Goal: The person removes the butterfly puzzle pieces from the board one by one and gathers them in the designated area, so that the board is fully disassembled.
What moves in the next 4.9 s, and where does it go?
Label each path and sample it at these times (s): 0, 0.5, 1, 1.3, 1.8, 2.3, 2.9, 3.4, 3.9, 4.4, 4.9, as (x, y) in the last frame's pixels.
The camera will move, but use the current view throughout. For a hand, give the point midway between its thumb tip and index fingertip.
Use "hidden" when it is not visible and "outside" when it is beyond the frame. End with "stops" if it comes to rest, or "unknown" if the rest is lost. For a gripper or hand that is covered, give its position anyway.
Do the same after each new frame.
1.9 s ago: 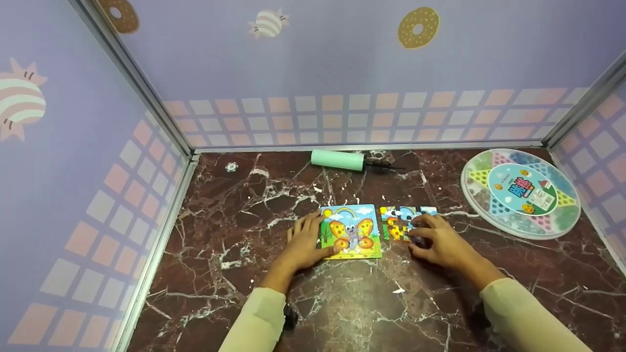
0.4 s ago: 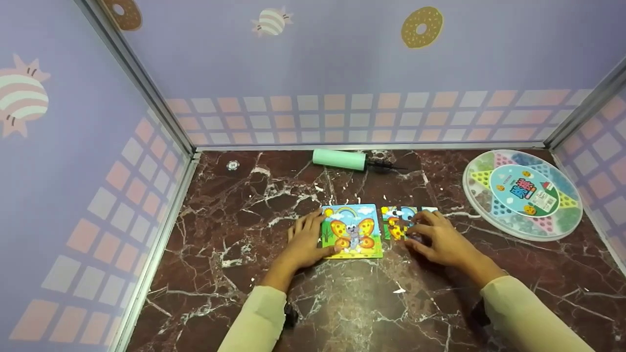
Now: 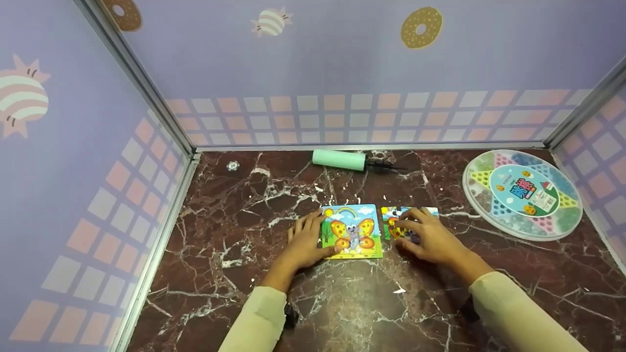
right hand: (390, 230) (376, 229) (367, 230) (363, 228) (357, 229) stops

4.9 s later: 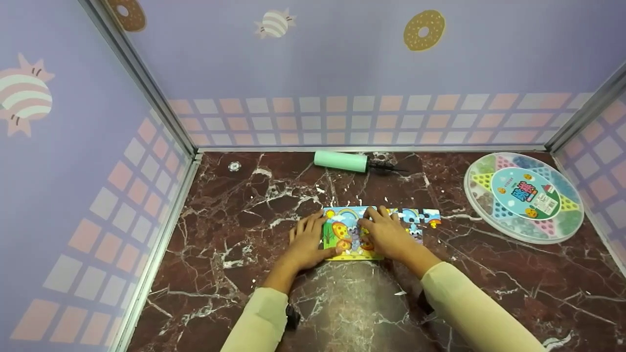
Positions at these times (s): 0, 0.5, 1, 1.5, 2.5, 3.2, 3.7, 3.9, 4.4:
yellow upper wing puzzle piece: (366, 231) (367, 229) (368, 228) (368, 227) (372, 230) (383, 230) (390, 231) (393, 231) (400, 231)
right hand: (356, 230) (357, 230) (358, 230) (357, 231) (364, 228) (375, 227) (382, 229) (386, 228) (392, 228)

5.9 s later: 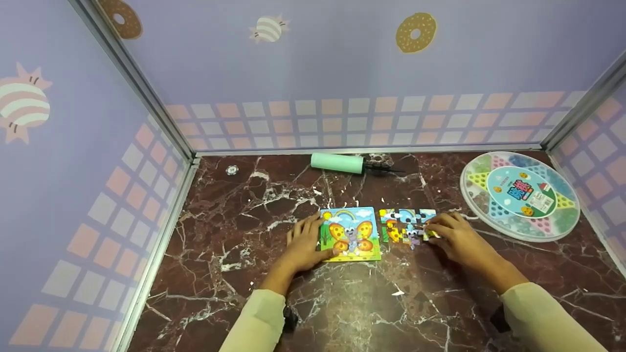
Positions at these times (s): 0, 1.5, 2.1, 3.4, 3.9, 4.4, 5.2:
right hand: (423, 231) (425, 236) (425, 236) (413, 232) (387, 230) (355, 237) (331, 244)

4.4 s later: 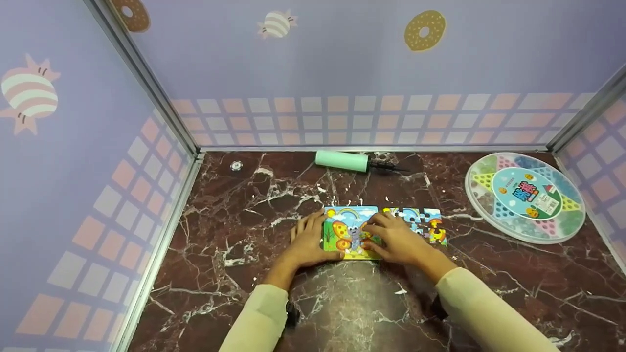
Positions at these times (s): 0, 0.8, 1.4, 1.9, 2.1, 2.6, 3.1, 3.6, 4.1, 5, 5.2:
green corner puzzle piece with orange wing: (339, 247) (339, 247) (339, 247) (339, 247) (339, 247) (339, 247) (329, 248) (329, 247) (335, 245) (374, 245) (380, 247)
right hand: (358, 235) (335, 241) (333, 246) (329, 244) (329, 243) (327, 243) (331, 243) (330, 242) (336, 243) (367, 243) (374, 245)

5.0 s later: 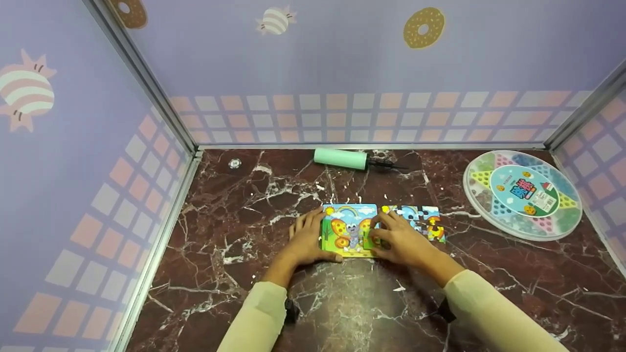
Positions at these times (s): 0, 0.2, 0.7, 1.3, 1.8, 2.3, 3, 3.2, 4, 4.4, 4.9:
green corner puzzle piece with orange wing: (373, 242) (379, 245) (394, 250) (395, 252) (394, 252) (393, 252) hidden hidden hidden hidden hidden
right hand: (366, 241) (373, 243) (389, 250) (390, 253) (390, 253) (388, 250) (364, 241) (360, 240) (349, 239) stops

